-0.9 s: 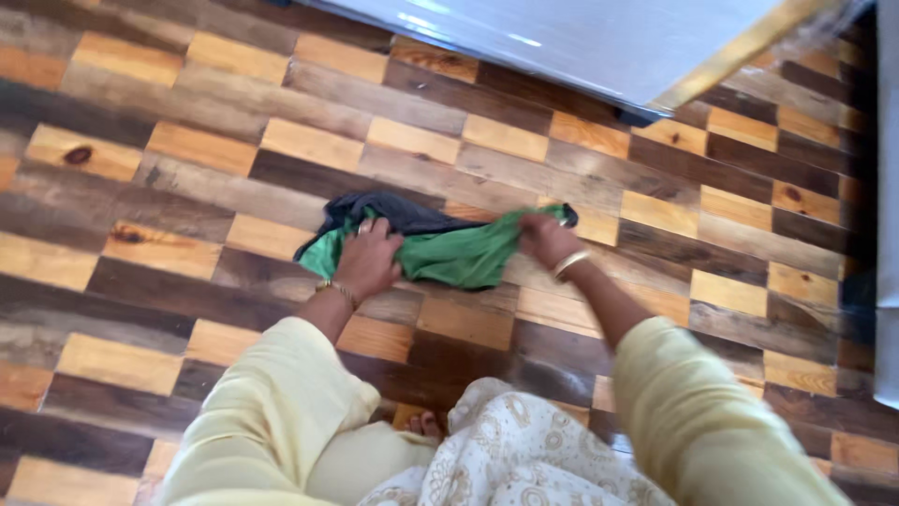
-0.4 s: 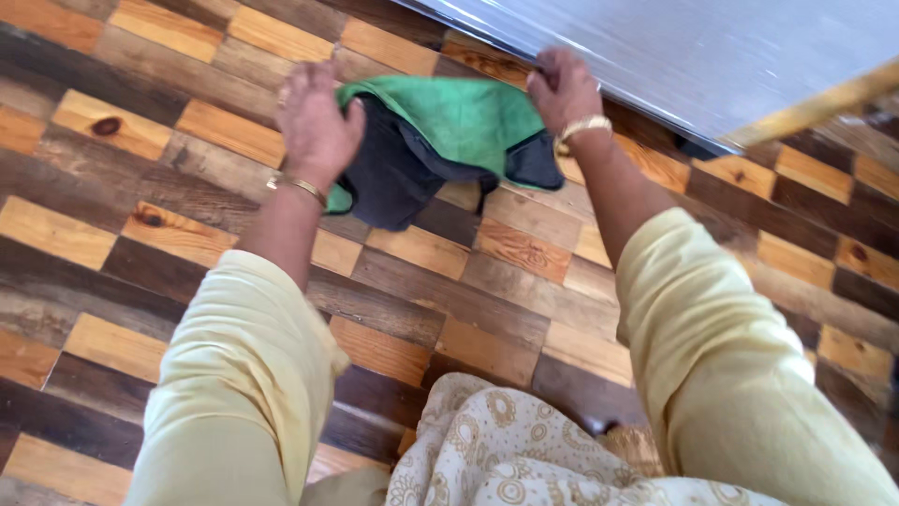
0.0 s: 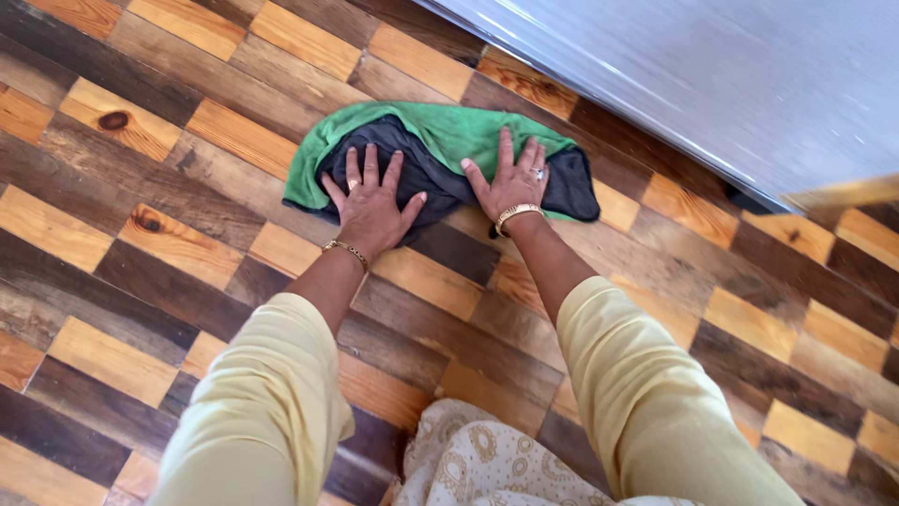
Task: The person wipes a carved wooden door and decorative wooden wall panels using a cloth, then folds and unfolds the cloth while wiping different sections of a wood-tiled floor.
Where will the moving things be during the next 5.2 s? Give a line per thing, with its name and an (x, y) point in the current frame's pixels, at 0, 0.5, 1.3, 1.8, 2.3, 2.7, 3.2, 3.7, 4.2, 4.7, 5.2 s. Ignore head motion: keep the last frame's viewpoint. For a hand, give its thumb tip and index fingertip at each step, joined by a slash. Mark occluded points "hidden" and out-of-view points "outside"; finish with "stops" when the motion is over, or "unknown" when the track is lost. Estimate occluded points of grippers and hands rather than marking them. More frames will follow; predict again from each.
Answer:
green and dark grey cloth: (435, 162) (373, 120) (374, 118) (339, 212) (383, 249) (584, 299) (597, 311) outside outside outside outside
left hand: (423, 200)/(396, 152) (369, 159)/(328, 112) (373, 162)/(343, 115) (326, 278)/(304, 231) (386, 327)/(376, 280) (545, 339)/(569, 298) (561, 336)/(600, 307) outside outside outside outside
right hand: (465, 165)/(509, 128) (397, 92)/(429, 37) (430, 92)/(451, 53) (378, 222)/(395, 161) (418, 281)/(405, 222) (590, 336)/(630, 294) (573, 358)/(614, 336) outside outside outside outside

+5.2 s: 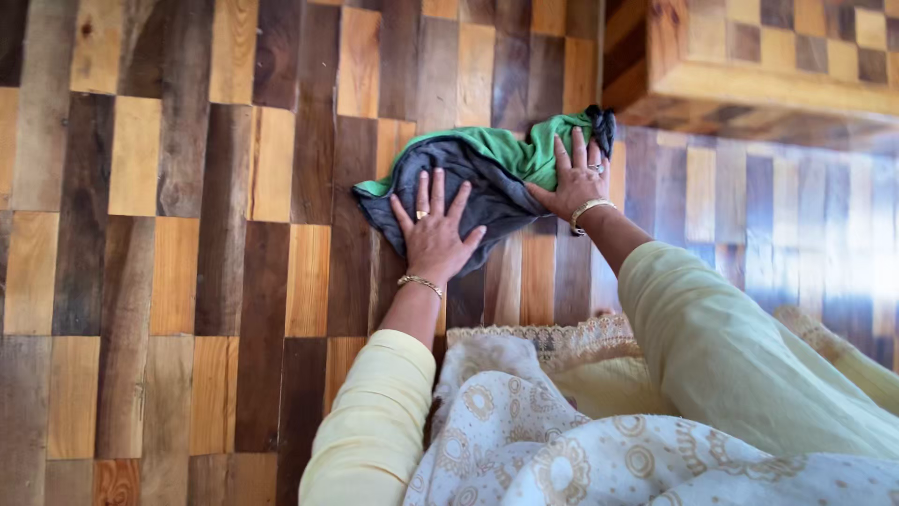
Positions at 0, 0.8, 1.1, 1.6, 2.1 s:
green and dark grey cloth: (485, 176) (476, 211) (583, 200) (671, 346) (755, 271)
left hand: (483, 231)/(468, 183) (483, 254)/(465, 214) (597, 257)/(578, 209) (680, 418)/(681, 366) (750, 330)/(748, 281)
right hand: (527, 189)/(559, 135) (505, 236)/(511, 179) (611, 212)/(634, 156) (680, 387)/(695, 339) (778, 282)/(814, 239)

